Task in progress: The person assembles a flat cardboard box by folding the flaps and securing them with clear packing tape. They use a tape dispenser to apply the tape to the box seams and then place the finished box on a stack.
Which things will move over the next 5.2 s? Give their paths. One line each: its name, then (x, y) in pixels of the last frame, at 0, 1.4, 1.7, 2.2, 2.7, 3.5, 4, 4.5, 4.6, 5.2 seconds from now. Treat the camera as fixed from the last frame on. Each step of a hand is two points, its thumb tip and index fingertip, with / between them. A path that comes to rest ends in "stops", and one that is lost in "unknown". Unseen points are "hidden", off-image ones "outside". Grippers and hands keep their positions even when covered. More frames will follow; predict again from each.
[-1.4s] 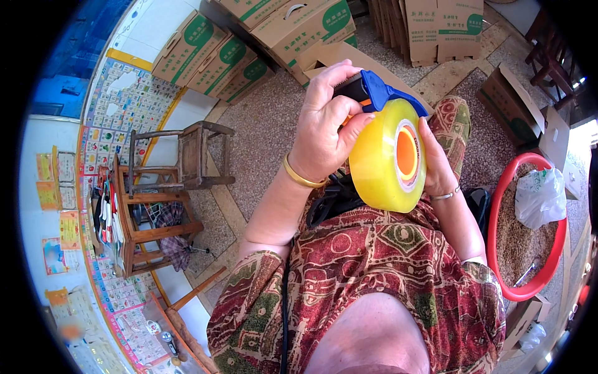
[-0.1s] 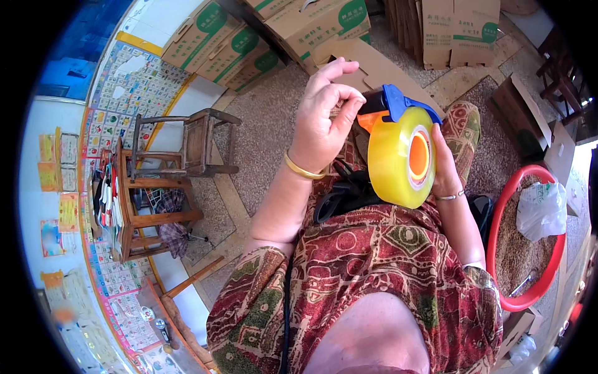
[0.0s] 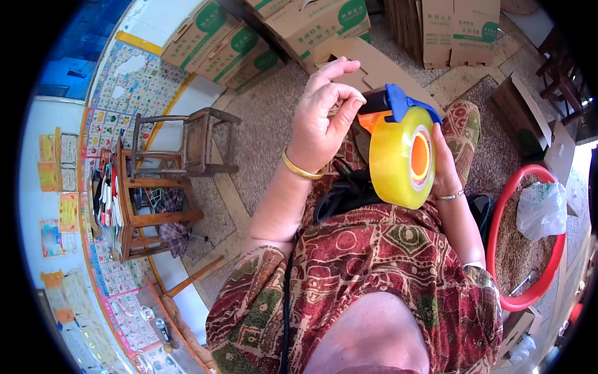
blue and orange tape dispenser with yellowish tape roll: (403, 150) (410, 137) (414, 123) (407, 120) (412, 112) (436, 116) (422, 133) (412, 137) stops
left hand: (364, 99)/(359, 101) (368, 82)/(383, 77) (412, 130)/(397, 85) (394, 127)/(391, 84) (388, 119)/(376, 67) (428, 152)/(403, 74) (398, 142)/(400, 116) (392, 136)/(385, 114) (396, 147)/(387, 113) (393, 143)/(388, 119)
right hand: (435, 123)/(403, 126) (451, 121)/(426, 113) (456, 124)/(448, 109) (473, 172)/(448, 102) (454, 154)/(439, 109) (467, 132)/(450, 107) (455, 130)/(432, 114) (446, 131)/(422, 118) stops

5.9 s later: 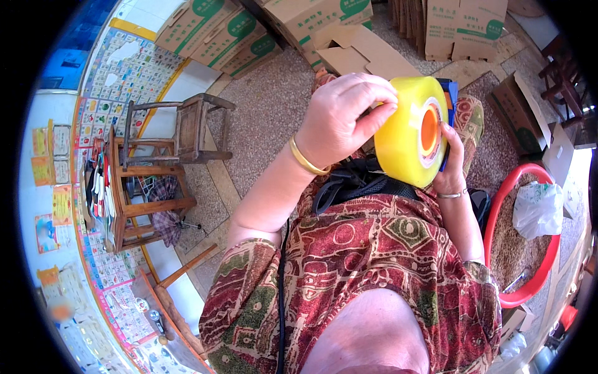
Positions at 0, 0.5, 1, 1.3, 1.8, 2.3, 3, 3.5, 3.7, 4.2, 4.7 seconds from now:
blue and orange tape dispenser with yellowish tape roll: (413, 131) (413, 129) (412, 130) (408, 136) (404, 138) (426, 142) (415, 138) (409, 138) (409, 137) (404, 139) (423, 128)
left hand: (394, 113)/(390, 101) (388, 114)/(387, 103) (390, 126)/(386, 108) (384, 134)/(380, 115) (375, 118)/(374, 107) (412, 169)/(415, 120) (402, 138)/(399, 114) (395, 127)/(392, 112) (399, 135)/(391, 112) (392, 127)/(384, 110) (410, 153)/(407, 114)
right hand: (444, 123)/(420, 112) (445, 121)/(420, 114) (446, 122)/(421, 117) (440, 123)/(418, 118) (437, 126)/(414, 119) (458, 132)/(421, 102) (442, 130)/(412, 116) (435, 131)/(409, 119) (435, 129)/(409, 119) (431, 130)/(403, 121) (446, 129)/(417, 112)

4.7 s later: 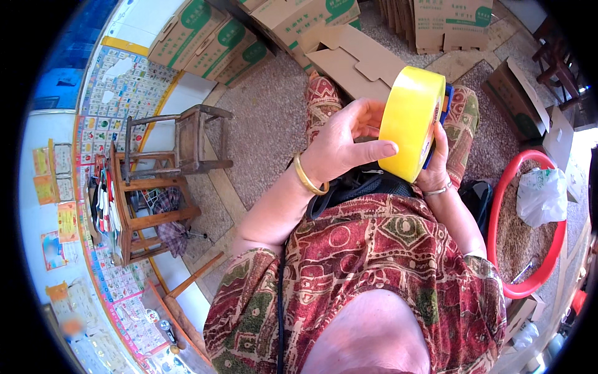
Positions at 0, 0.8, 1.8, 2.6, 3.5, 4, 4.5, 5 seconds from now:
blue and orange tape dispenser with yellowish tape roll: (413, 123) (400, 120) (387, 101) (382, 105) (388, 123) (386, 131) (386, 122) (382, 120)
left hand: (397, 151)/(394, 111) (385, 161)/(391, 102) (398, 157)/(376, 93) (397, 162)/(380, 99) (390, 161)/(379, 102) (377, 168)/(378, 106) (388, 170)/(378, 106) (388, 175)/(379, 110)
right hand: (438, 122)/(407, 108) (424, 131)/(392, 117) (410, 128)/(423, 97) (415, 124)/(424, 102) (426, 117)/(427, 99) (418, 151)/(426, 126) (422, 138)/(431, 133) (410, 140)/(427, 124)

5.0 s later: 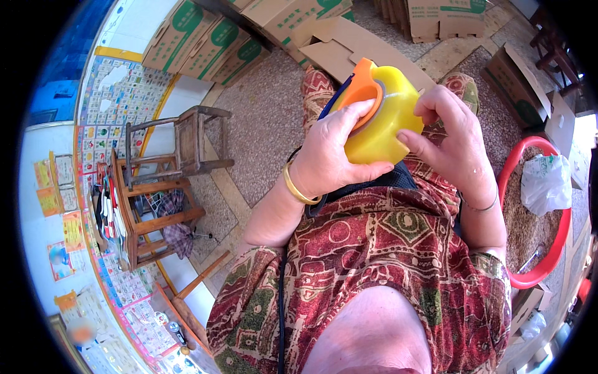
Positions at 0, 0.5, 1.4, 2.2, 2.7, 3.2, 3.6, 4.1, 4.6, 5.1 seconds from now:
blue and orange tape dispenser with yellowish tape roll: (377, 112) (381, 120) (395, 96) (414, 114) (404, 120) (396, 132) (393, 151) (390, 172) (388, 177) (389, 178)
left hand: (386, 169)/(373, 103) (388, 167)/(378, 106) (338, 125)/(370, 70) (378, 127)/(376, 96) (366, 121)/(365, 107) (358, 125)/(365, 117) (355, 157)/(377, 141) (351, 181)/(372, 165) (353, 184)/(374, 173) (353, 192)/(374, 174)
right hand: (407, 132)/(424, 115) (414, 114)/(419, 104) (449, 119)/(412, 86) (456, 106)/(422, 89) (443, 104)/(414, 99) (431, 110)/(402, 108) (427, 125)/(400, 125) (419, 144)/(394, 150) (414, 150)/(391, 157) (413, 150)/(391, 156)

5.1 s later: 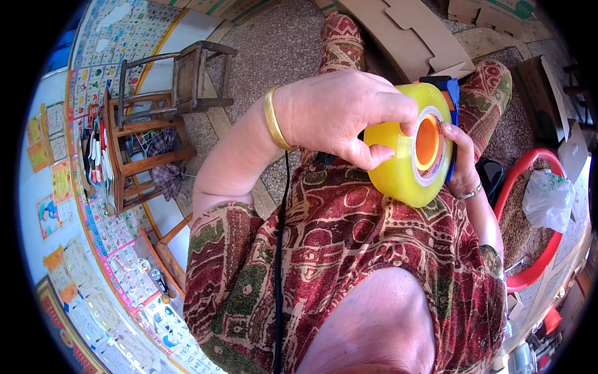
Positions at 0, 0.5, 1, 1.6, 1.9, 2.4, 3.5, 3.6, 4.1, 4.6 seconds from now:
left hand: (379, 149)/(411, 134) (380, 151)/(408, 134) (381, 142)/(405, 133) (383, 142)/(411, 131) (396, 152)/(409, 118) (392, 127)/(391, 121) (389, 132)/(385, 118) (387, 130)/(384, 121) (394, 132)/(386, 121) (387, 149)/(382, 119)

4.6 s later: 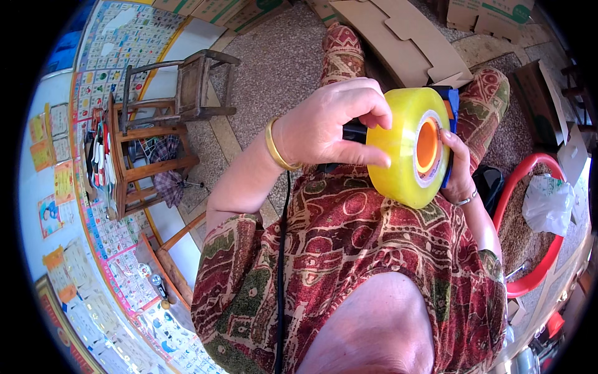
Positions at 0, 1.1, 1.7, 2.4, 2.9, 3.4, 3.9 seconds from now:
left hand: (385, 158)/(380, 130) (394, 133)/(385, 122) (397, 135)/(398, 109) (399, 117)/(394, 110) (391, 86)/(394, 92) (351, 76)/(378, 53) (395, 129)/(400, 104)

